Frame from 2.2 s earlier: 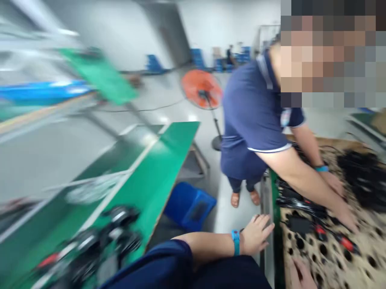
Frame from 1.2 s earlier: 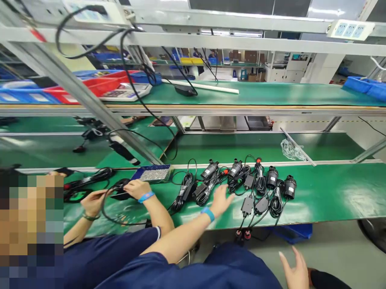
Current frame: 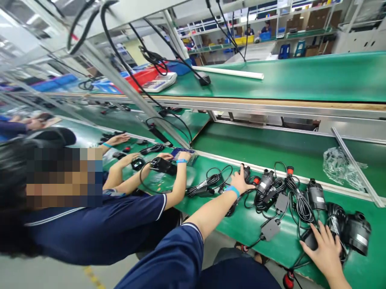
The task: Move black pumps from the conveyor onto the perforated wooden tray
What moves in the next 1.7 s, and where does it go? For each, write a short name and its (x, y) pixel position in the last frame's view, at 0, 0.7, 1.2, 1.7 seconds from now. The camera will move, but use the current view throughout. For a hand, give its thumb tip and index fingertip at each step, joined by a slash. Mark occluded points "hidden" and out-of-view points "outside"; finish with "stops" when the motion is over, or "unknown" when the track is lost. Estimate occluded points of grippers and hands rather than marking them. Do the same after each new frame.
black cable bundle with control box and red plug: (205, 185) (205, 185) (211, 194) (211, 187)
black pump with cable: (244, 175) (265, 181) (263, 184) (263, 184)
black pump with cable: (265, 182) (290, 190) stops
black pump with cable: (316, 196) (348, 201) stops
black pump with cable: (357, 233) (377, 232) outside outside
left hand: (256, 187)/(241, 165) (276, 192)/(261, 175) (226, 209)/(226, 209) (204, 163)/(206, 164)
right hand: (305, 239)/(312, 224) (345, 252)/(345, 229) (335, 258)/(360, 255) (262, 207)/(274, 208)

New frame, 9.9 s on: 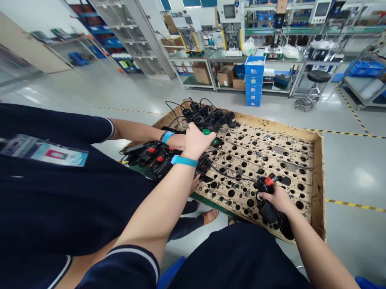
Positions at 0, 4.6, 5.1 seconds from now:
black cable bundle with control box and red plug: (267, 197) (206, 166) (210, 190)
left hand: (214, 134)/(198, 127) (218, 155)/(215, 157) (210, 185)/(213, 185)
right hand: (262, 194)/(267, 189) (241, 222)/(240, 229) (228, 204)/(234, 201)

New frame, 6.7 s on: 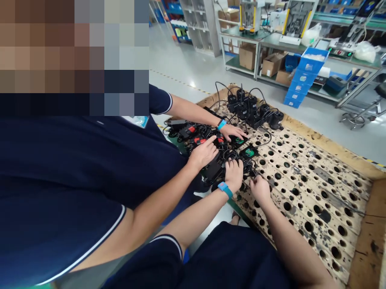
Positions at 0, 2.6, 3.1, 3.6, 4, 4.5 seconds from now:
left hand: (239, 169)/(238, 160) outside unknown

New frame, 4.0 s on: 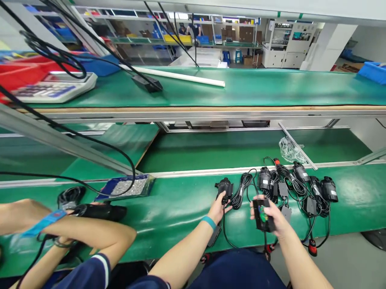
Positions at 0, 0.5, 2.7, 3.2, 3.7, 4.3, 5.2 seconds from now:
black pump with cable: (224, 191) (228, 200) hidden hidden hidden hidden hidden
left hand: (225, 191)/(227, 193) (227, 203)/(230, 206) unknown
right hand: (262, 210)/(255, 199) (245, 200)/(240, 209) unknown

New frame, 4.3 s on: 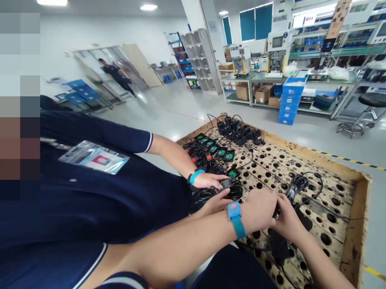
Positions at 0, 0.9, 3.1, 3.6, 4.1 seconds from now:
black pump with cable: (276, 210) (267, 145) (246, 140) stops
right hand: (264, 218)/(264, 201) (264, 150)/(271, 147) (243, 146)/(250, 143) (244, 148)/(250, 144) (268, 161)/(272, 158)

